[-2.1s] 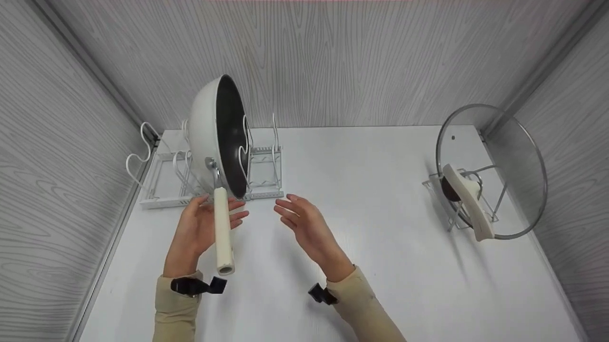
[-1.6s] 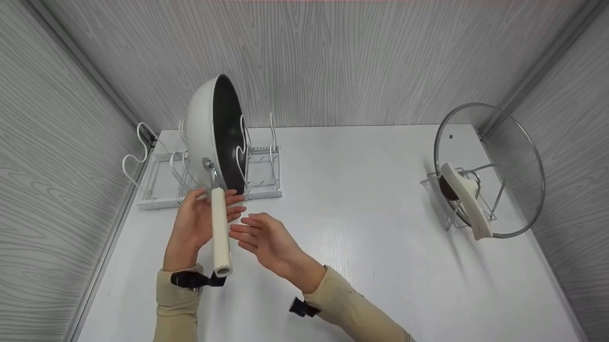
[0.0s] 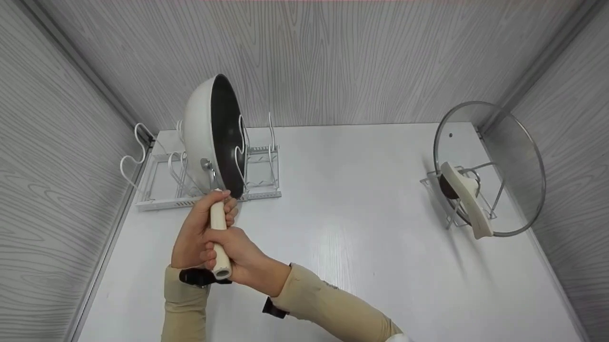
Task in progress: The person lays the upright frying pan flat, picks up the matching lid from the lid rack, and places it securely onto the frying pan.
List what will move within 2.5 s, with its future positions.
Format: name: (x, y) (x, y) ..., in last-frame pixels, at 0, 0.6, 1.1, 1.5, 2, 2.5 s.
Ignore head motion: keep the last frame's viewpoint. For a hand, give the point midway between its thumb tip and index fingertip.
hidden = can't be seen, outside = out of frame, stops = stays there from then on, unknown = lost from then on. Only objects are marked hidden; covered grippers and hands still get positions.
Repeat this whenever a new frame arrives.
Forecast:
white frying pan with dark interior: (214, 140) (216, 139) (214, 137) (211, 132) (208, 127) (204, 119)
right hand: (198, 231) (198, 231) (198, 235) (197, 241) (197, 249) (198, 257)

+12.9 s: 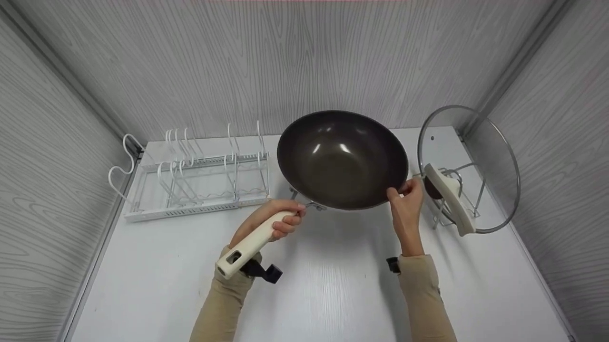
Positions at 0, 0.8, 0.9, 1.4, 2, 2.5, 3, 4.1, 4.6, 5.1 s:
white frying pan with dark interior: (341, 163) (345, 183) (345, 185) (346, 188) (345, 189) (341, 190) (337, 189) stops
left hand: (295, 206) (300, 216) (301, 217) (302, 218) (301, 218) (292, 215) (280, 214) (271, 216) (283, 226) (312, 218)
right hand: (393, 187) (393, 201) (393, 203) (393, 205) (391, 206) (382, 213) (372, 221) (369, 226) (386, 214) (413, 195)

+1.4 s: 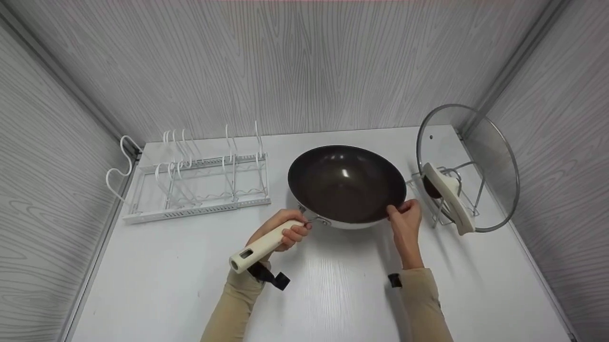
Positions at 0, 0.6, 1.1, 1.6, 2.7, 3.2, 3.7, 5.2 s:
left hand: (301, 218) (300, 219) (291, 216) (279, 214) (270, 216) (282, 227) (311, 219) (430, 205)
right hand: (392, 204) (390, 206) (382, 213) (371, 221) (369, 226) (385, 213) (412, 195) (445, 193)

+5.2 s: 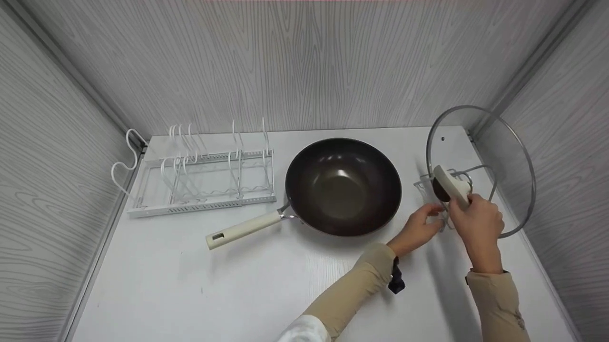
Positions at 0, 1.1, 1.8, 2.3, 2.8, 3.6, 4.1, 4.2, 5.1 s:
glass lid with cream handle: (477, 175) (477, 174) (480, 171) (487, 166) (501, 158) (514, 153) (502, 151) (498, 150) (448, 142)
left hand: (439, 208) (451, 211) (449, 210) (450, 210) (452, 213) (436, 210) (416, 215) (412, 215) (321, 205)
right hand: (455, 197) (455, 200) (455, 197) (460, 194) (468, 188) (468, 186) (457, 185) (453, 185) (412, 182)

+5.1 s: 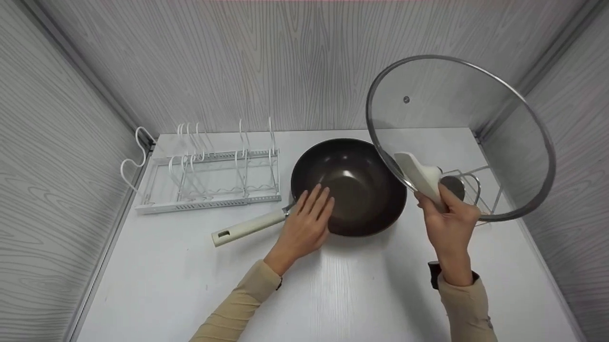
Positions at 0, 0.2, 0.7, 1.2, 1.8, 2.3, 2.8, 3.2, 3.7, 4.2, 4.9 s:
glass lid with cream handle: (454, 144) (444, 144) (420, 144) (405, 145) (381, 149) (363, 161) (354, 176) (352, 182) (354, 186) stops
left hand: (326, 205) (304, 203) (273, 206) (272, 213) (273, 213) (272, 213) (272, 214) (272, 213) (272, 213) (272, 214) (265, 218)
right hand: (418, 184) (409, 183) (391, 189) (383, 192) (376, 182) (367, 176) (359, 183) (354, 186) (353, 190) stops

